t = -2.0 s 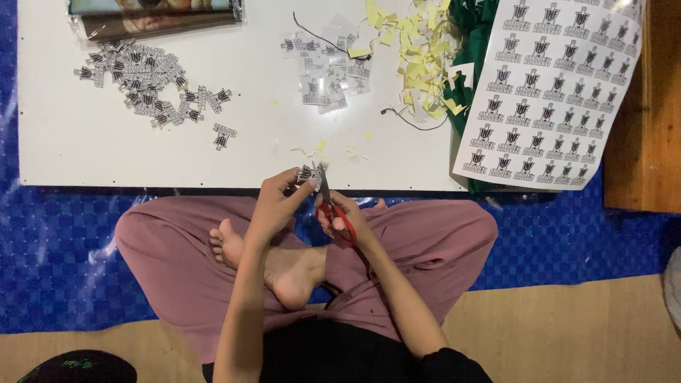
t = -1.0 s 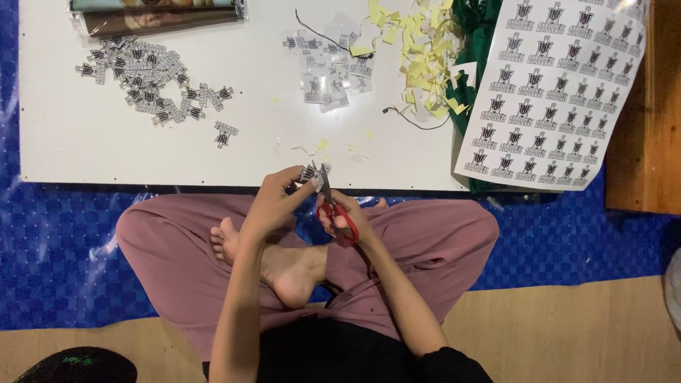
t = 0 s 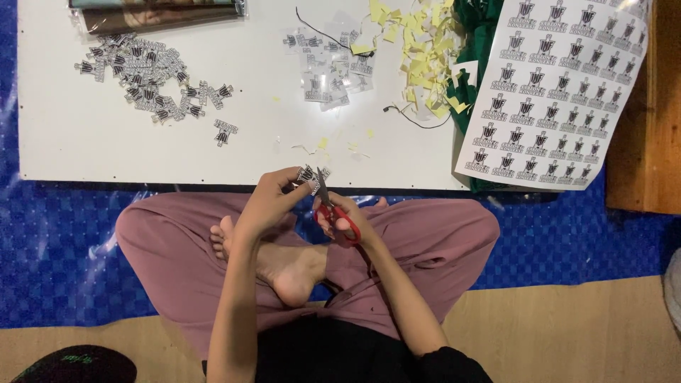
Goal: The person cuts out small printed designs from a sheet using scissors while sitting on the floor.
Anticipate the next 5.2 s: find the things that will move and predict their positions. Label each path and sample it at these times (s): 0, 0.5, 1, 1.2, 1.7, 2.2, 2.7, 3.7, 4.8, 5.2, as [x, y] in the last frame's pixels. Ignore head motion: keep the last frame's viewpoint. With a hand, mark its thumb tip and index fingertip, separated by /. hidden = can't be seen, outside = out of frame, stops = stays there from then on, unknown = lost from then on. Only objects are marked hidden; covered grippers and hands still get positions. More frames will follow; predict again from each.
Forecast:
small printed logo cutout: [313, 177] [313, 176] [313, 175] [313, 175] [313, 176] [313, 176] [311, 184] [321, 188] stops
left hand: [309, 187]/[310, 189] [310, 187]/[311, 188] [310, 188]/[311, 190] [310, 187]/[310, 190] [311, 187]/[311, 190] [311, 189]/[311, 193] [323, 192]/[312, 190] [322, 185]/[312, 197] stops
right hand: [344, 225]/[315, 206] [344, 223]/[315, 205] [344, 224]/[316, 205] [344, 224]/[315, 204] [343, 225]/[316, 204] [342, 226]/[316, 204] [341, 224]/[317, 201] [344, 221]/[317, 189] [342, 223]/[317, 195] [342, 222]/[321, 202]

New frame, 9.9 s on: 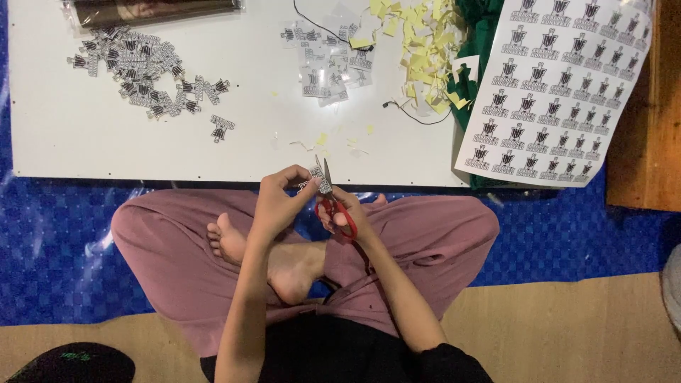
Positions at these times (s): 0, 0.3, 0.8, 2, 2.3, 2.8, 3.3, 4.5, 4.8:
right hand: [341, 219]/[317, 194] [339, 218]/[317, 192] [327, 210]/[317, 190] [336, 208]/[311, 180] [333, 210]/[311, 179] [331, 210]/[311, 181] [330, 209]/[312, 183] [329, 209]/[312, 185] [329, 210]/[313, 188]

